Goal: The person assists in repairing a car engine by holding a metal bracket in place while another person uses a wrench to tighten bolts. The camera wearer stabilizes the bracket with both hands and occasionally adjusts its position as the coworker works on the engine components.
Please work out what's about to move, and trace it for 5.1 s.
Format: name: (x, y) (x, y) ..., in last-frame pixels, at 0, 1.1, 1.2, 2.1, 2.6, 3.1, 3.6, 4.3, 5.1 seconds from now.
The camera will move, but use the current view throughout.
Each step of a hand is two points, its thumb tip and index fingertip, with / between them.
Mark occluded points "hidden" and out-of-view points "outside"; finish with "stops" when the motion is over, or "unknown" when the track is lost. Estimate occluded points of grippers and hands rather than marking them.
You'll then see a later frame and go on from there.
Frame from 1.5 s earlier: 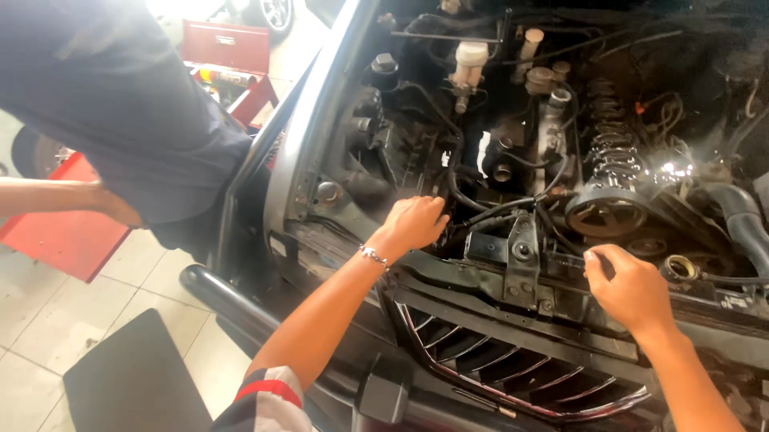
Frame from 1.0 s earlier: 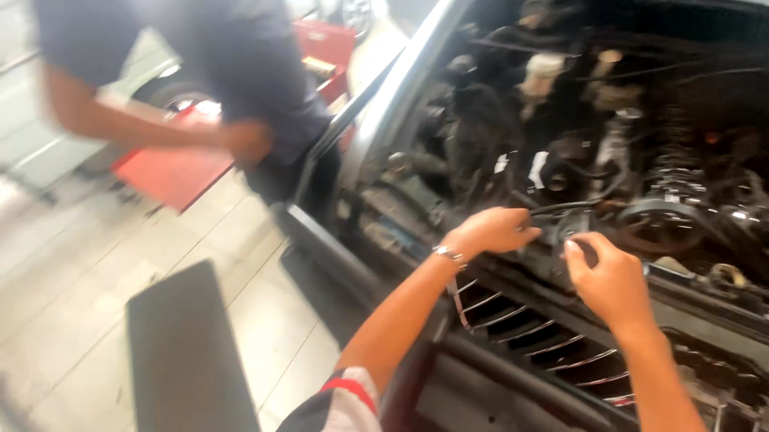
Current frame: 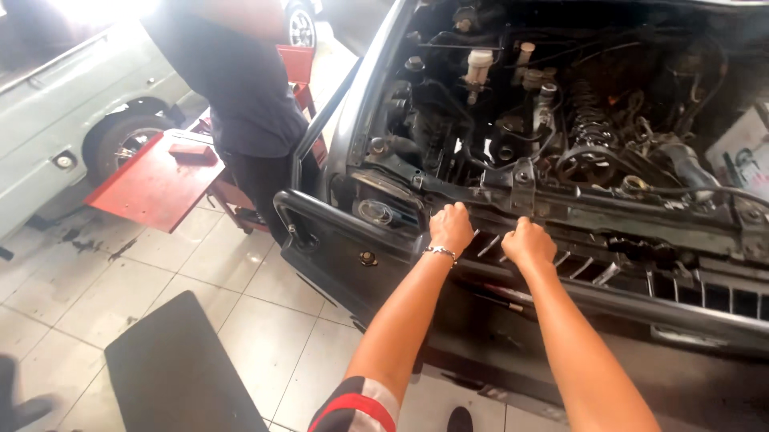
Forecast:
small metal socket: hidden (514, 236) (512, 233) (508, 235) (506, 238) (486, 247) hidden hidden hidden
left hand: (465, 220)/(460, 214) (457, 244)/(452, 244) (457, 245)/(451, 245) (459, 246)/(447, 246) (460, 248)/(448, 248) (472, 242)/(452, 242) (511, 216)/(509, 212) (539, 213)/(542, 206) (541, 211)/(541, 206)
right hand: (514, 234)/(521, 230) (513, 241)/(509, 248) (511, 236)/(509, 239) (504, 241)/(506, 242) (502, 244)/(503, 246) (482, 247)/(487, 249) (510, 228)/(516, 221) (545, 229)/(550, 226) (541, 227)/(546, 220)

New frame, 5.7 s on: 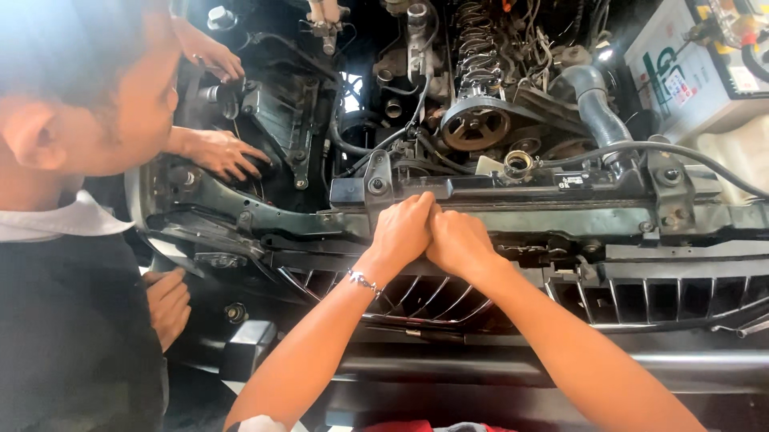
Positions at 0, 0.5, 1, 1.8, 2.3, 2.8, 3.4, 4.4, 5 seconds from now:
left hand: (430, 215)/(427, 208) (423, 213)/(422, 204) (433, 215)/(431, 206) (439, 204)/(436, 194) (450, 204)/(448, 193) (444, 212)/(440, 201) stops
right hand: (435, 235)/(438, 219) (431, 233)/(431, 216) (427, 231)/(438, 222) (440, 222)/(446, 204) (447, 226)/(454, 204) (444, 235)/(450, 214) (437, 239)/(445, 221) stops

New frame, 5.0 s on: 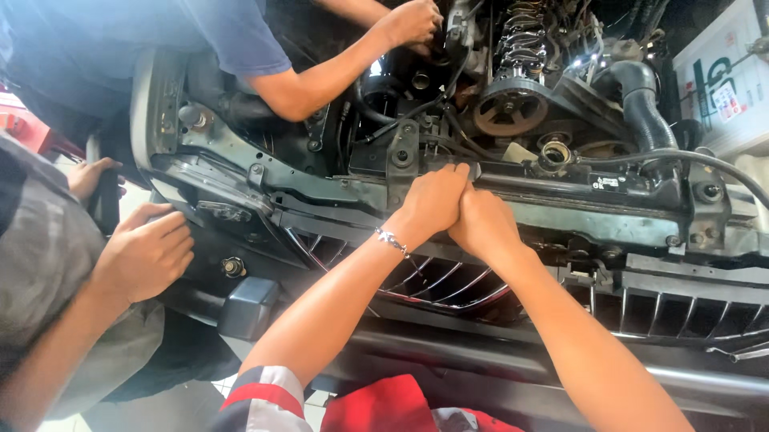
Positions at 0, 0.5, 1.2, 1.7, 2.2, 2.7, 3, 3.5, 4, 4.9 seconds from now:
right hand: (456, 214)/(464, 198) (455, 214)/(464, 197) (457, 216)/(464, 195) (457, 216)/(462, 195) (456, 217)/(461, 196) (455, 216)/(462, 199) (457, 216)/(463, 199) (439, 220)/(460, 197) (455, 224)/(461, 200) (462, 225)/(462, 203)

